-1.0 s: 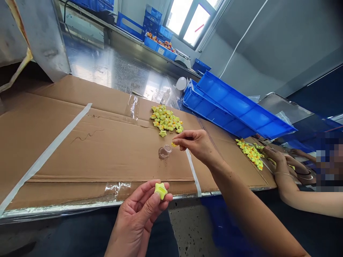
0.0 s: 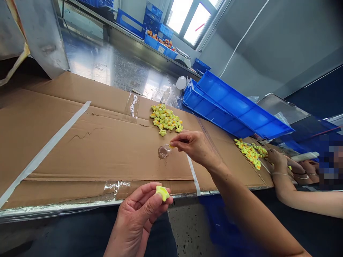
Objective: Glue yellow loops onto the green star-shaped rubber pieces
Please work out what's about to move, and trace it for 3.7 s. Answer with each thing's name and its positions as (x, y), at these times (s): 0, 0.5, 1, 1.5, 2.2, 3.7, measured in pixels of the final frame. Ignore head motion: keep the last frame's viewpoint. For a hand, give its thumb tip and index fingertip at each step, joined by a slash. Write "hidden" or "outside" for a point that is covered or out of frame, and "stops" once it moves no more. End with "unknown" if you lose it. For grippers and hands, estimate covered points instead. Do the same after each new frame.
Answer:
green rubber star: (163, 193) (163, 190) (167, 186) (166, 188) (167, 189) (167, 199)
small yellow loop: (171, 147) (179, 145) (177, 175) (169, 182) (169, 183) (168, 187)
left hand: (162, 190)/(160, 185) (164, 189)/(161, 182) (168, 186)/(165, 177) (169, 188)/(163, 179) (169, 189)/(163, 180) (167, 198)/(171, 187)
right hand: (172, 143)/(171, 146) (179, 141)/(179, 143) (174, 170)/(175, 170) (171, 176)/(170, 178) (168, 180)/(169, 182) (184, 179)/(175, 168)

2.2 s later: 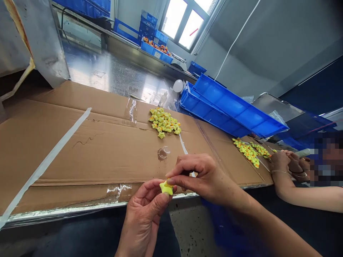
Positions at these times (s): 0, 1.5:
green rubber star: (167, 188) (167, 198)
left hand: (169, 188)/(163, 181) (168, 197)/(171, 186)
right hand: (168, 180)/(168, 182) (182, 178)/(174, 168)

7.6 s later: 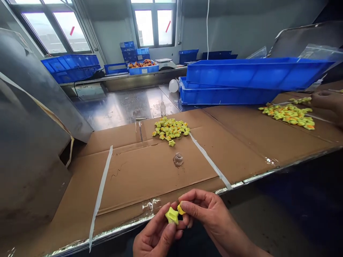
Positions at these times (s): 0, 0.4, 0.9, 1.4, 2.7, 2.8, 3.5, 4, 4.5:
small yellow loop: (181, 209) (181, 207) (181, 210) (181, 210) (186, 171) (181, 156) (177, 156) (176, 156) (180, 155)
right hand: (180, 201)/(178, 204) (179, 199)/(179, 200) (178, 205)/(178, 205) (178, 205)/(180, 205) (185, 170)/(185, 171) (183, 154)/(181, 155) (178, 152)/(177, 154) (178, 153)/(177, 156) (180, 151)/(178, 153)

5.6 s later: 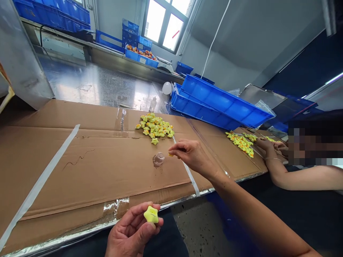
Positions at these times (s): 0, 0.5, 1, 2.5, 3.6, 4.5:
small yellow loop: (171, 154) (164, 155) (170, 156) (157, 211) (159, 200) (164, 180)
left hand: (157, 220)/(151, 204) (158, 221)/(150, 207) (160, 220)/(151, 204) (162, 230)/(146, 208) (145, 206)/(156, 202) (143, 205)/(150, 202)
right hand: (172, 150)/(169, 153) (165, 151)/(164, 153) (171, 152)/(169, 155) (159, 207)/(152, 207) (162, 192)/(158, 195) (161, 176)/(162, 175)

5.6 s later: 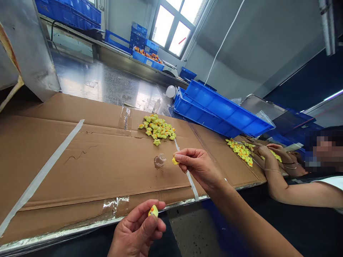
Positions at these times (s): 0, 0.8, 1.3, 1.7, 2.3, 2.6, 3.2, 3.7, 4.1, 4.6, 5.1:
green rubber star: (153, 212) (149, 213) (150, 217) (150, 217) (152, 220) (150, 219) (147, 222) (150, 220) (148, 221) (145, 222) (150, 232)
small yellow loop: (175, 161) (157, 206) (152, 208) (152, 208) (153, 212) (152, 210) (148, 210) (148, 211) (141, 213) (151, 213) (159, 224)
left hand: (164, 213)/(158, 203) (152, 211)/(151, 201) (149, 212)/(151, 204) (148, 212)/(151, 205) (149, 214)/(152, 210) (149, 210)/(153, 205) (143, 207)/(156, 207) (145, 212)/(151, 207) (146, 215)/(150, 205) (152, 225)/(141, 210) (163, 241)/(149, 223)
right hand: (175, 157)/(175, 158) (158, 200)/(156, 203) (152, 204)/(150, 205) (151, 206)/(150, 207) (152, 210)/(151, 214) (150, 216)/(147, 206) (163, 205)/(157, 193) (166, 203)/(157, 187) (167, 204)/(157, 188) (181, 218)/(175, 211) (174, 244)/(168, 241)

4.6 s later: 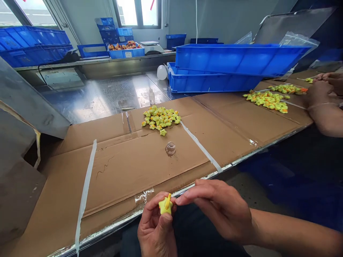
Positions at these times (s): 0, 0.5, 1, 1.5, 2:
green rubber star: (166, 207) (169, 215) (167, 215) (165, 212) (171, 216)
small yellow loop: (169, 198) (175, 207) (173, 208) (162, 203) (167, 207)
left hand: (170, 208)/(161, 198) (181, 220)/(167, 208) (180, 223)/(166, 209) (158, 209)/(162, 199) (162, 210)/(173, 203)
right hand: (194, 197)/(182, 195) (194, 219)/(183, 219) (197, 224)/(179, 218) (189, 212)/(181, 200) (177, 225)/(176, 190)

